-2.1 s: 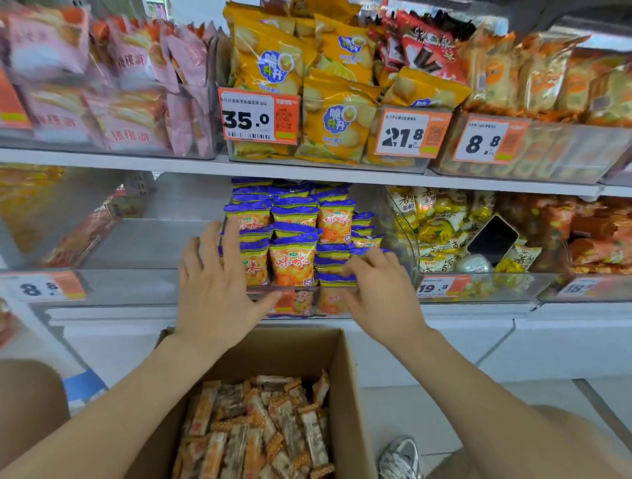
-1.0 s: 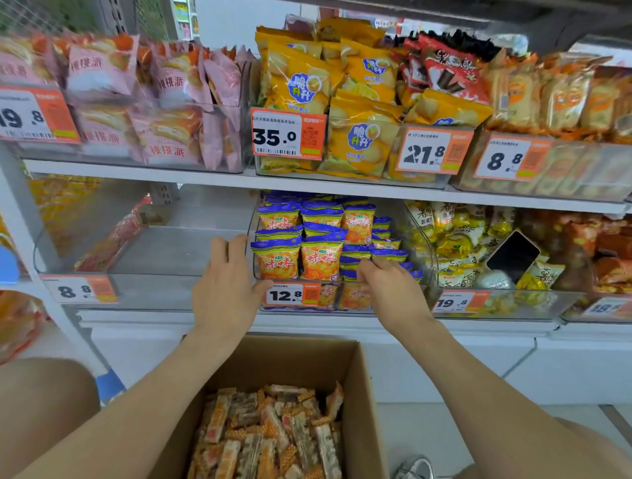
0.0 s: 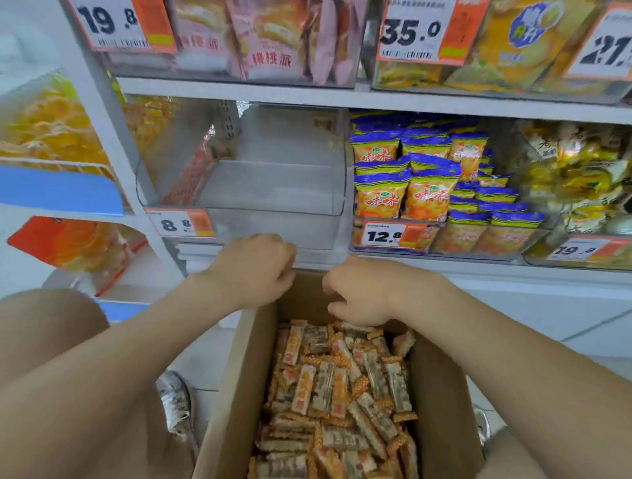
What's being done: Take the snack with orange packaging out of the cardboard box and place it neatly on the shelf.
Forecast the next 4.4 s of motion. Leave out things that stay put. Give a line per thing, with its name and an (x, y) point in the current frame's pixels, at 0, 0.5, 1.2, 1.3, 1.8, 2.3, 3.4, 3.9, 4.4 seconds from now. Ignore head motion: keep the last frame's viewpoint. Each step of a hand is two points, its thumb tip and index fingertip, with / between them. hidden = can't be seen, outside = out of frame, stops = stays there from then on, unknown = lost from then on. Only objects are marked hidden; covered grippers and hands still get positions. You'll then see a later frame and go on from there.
clear plastic bin with 8.8 price tag: (252, 178) (248, 181) (243, 194) (244, 197) (246, 205) stops
orange-and-white snack bar: hidden hidden hidden hidden hidden hidden (222, 367) (194, 238) (223, 174)
orange-and-white snack bar: hidden hidden hidden hidden hidden hidden (249, 308) (247, 198) (268, 179)
left hand: (294, 269)/(286, 262) (178, 217)/(205, 201) (170, 245)/(198, 221) (171, 254)/(200, 226) (232, 295)/(230, 283) (226, 380)/(254, 341) (239, 352)/(252, 330) (219, 214)/(229, 197) (218, 197)/(211, 168)
right hand: (330, 301)/(342, 297) (297, 204)/(293, 192) (311, 240)/(287, 231) (323, 251)/(290, 236) (275, 310)/(259, 299) (305, 362)/(310, 342) (250, 301)/(262, 308) (248, 179)/(246, 181) (261, 155)/(264, 174)

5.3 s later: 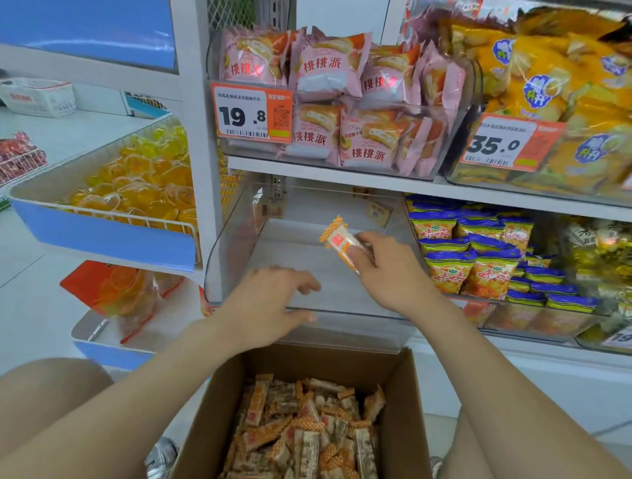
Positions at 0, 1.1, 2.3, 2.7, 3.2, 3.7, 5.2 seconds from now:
orange-and-white snack bar: (348, 247) (268, 242) (281, 244) (270, 240) stops
pair of orange-and-white snack bars: hidden hidden hidden hidden hidden outside (308, 328)
left hand: (317, 312)/(319, 287) (214, 269)/(208, 246) (250, 245)/(247, 241) (306, 423)/(300, 421) outside (297, 470)/(288, 457) (297, 365)/(307, 318)
right hand: (350, 248)/(350, 245) (265, 244)/(270, 232) (299, 255)/(291, 255) (340, 443)/(352, 452) outside outside/(342, 463) (324, 355)/(332, 324)

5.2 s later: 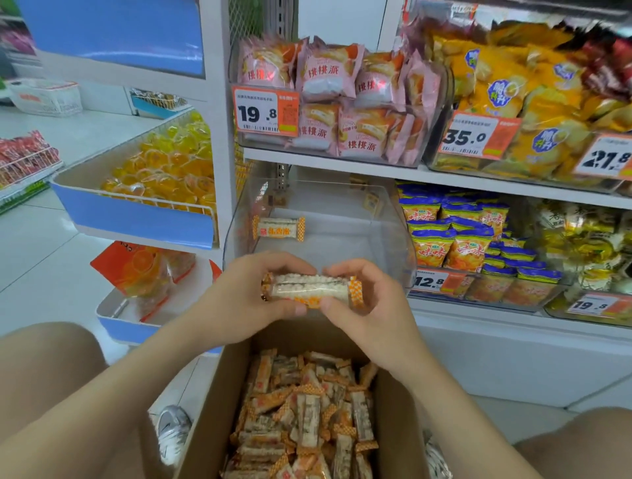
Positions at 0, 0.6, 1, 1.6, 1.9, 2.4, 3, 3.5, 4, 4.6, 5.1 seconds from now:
pair of orange-and-white snack bars: (311, 290) (294, 236) (276, 240) (275, 240) (272, 236) stops
pair of orange-and-white snack bars: hidden hidden hidden hidden hidden hidden hidden (328, 441) (327, 376) (313, 297) (293, 233)
left hand: (304, 308)/(312, 272) (258, 228)/(248, 200) (247, 229)/(232, 211) (255, 227)/(236, 210) (247, 233)/(233, 212) (302, 388)/(304, 382) (281, 462)/(298, 442) (279, 475)/(289, 462) (310, 383)/(319, 362) (297, 293)/(304, 275) (238, 236)/(233, 209)
right hand: (325, 299)/(331, 275) (296, 249)/(298, 241) (285, 240)/(280, 229) (284, 239)/(282, 225) (279, 231)/(277, 225) (341, 399)/(345, 401) outside (344, 456)/(333, 426) (336, 376)/(323, 366) (338, 302)/(325, 273) (309, 244)/(309, 225)

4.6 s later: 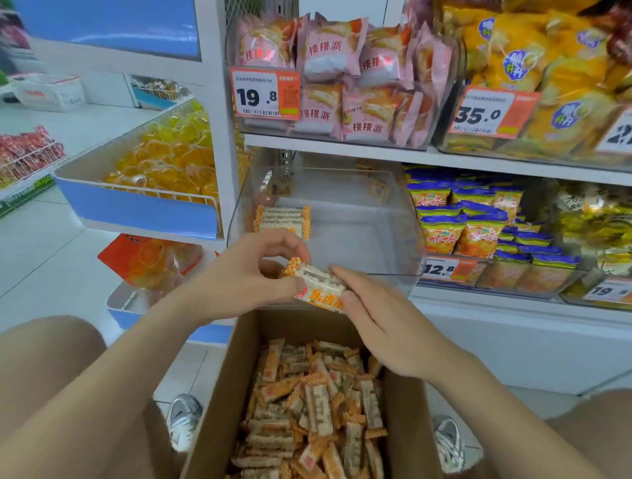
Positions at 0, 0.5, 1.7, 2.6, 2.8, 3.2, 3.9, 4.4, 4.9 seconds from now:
pair of orange-and-white snack bars: (319, 286) (302, 223) (277, 239) stops
pair of orange-and-white snack bars: hidden hidden hidden hidden hidden hidden (336, 361) (352, 325) (327, 284)
left hand: (302, 283)/(308, 264) (240, 226)/(234, 198) (251, 238)/(233, 224) (309, 382)/(316, 381) (308, 397)/(327, 376) (297, 403)/(320, 388) (317, 361)/(324, 365) (339, 346)/(344, 321) (329, 282)/(326, 252)
right hand: (344, 291)/(331, 262) (314, 232)/(313, 213) (285, 230)/(287, 217) (374, 376)/(375, 382) (359, 387)/(359, 374) (345, 405)/(350, 379) (357, 357)/(344, 353) (366, 320)/(360, 304) (332, 297)/(332, 261)

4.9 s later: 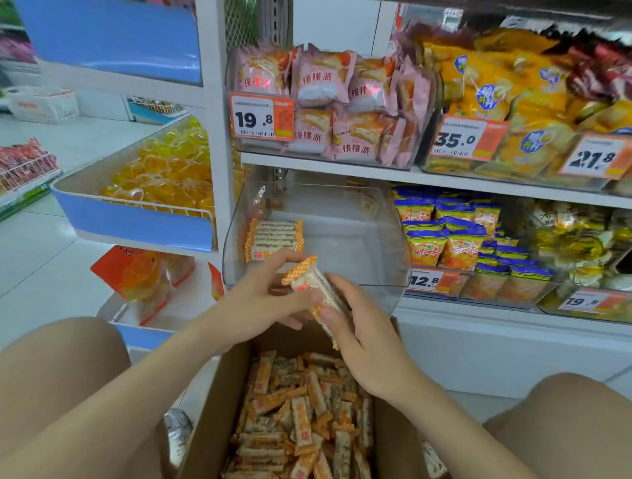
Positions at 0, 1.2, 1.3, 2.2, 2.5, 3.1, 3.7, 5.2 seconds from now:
pair of orange-and-white snack bars: (318, 294) (264, 258) (263, 259) (271, 258) stops
pair of orange-and-white snack bars: hidden hidden hidden hidden hidden hidden (306, 400) (315, 295)
left hand: (320, 292)/(317, 263) (226, 234)/(227, 232) (226, 234)/(227, 232) (234, 243)/(226, 231) (296, 331)/(296, 330) (288, 420)/(295, 384) (295, 404)/(283, 378) (307, 312)/(300, 279)
right hand: (322, 306)/(323, 272) (274, 263)/(275, 248) (274, 263)/(274, 250) (281, 238)/(282, 242) (309, 333)/(320, 344) (351, 396)/(350, 403) (326, 396)/(327, 398) (333, 302)/(327, 276)

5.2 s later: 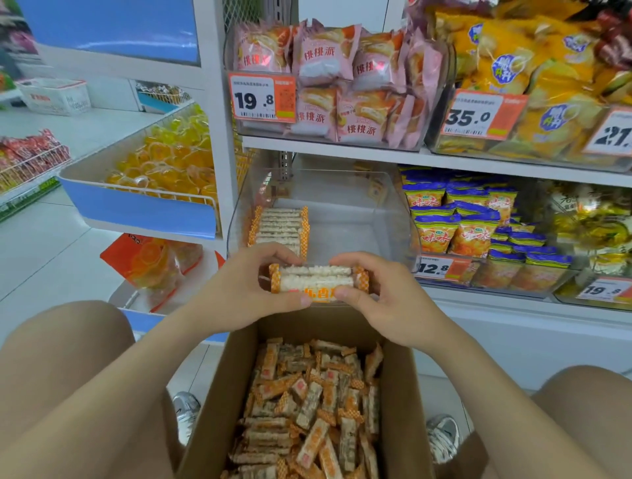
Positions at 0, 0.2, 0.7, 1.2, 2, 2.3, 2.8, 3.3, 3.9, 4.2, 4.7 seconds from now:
pair of orange-and-white snack bars: (318, 282) (306, 275) (285, 258) (272, 259) stops
orange-and-white snack bar: hidden hidden hidden hidden hidden hidden hidden (300, 386) (327, 376) (322, 352) (310, 318)
orange-and-white snack bar: hidden hidden hidden hidden hidden hidden hidden (351, 372) (350, 355) (326, 352) (310, 324)
left hand: (309, 299)/(302, 265) (296, 287)/(292, 257) (236, 227)/(229, 227) (233, 228)/(229, 227) (298, 334)/(301, 335) (302, 374)/(311, 377) (313, 391)/(313, 380) (320, 421)/(312, 419) (326, 388)/(322, 355) (318, 369)/(324, 332) (305, 327)/(305, 296)
right hand: (336, 289)/(330, 262) (317, 287)/(313, 257) (297, 261)/(293, 244) (281, 261)/(278, 241) (331, 345)/(323, 355) (344, 375)/(345, 384) (337, 395)/(327, 378) (351, 369)/(348, 355) (349, 342)/(342, 332) (330, 350)/(317, 336) (318, 319)/(319, 312)

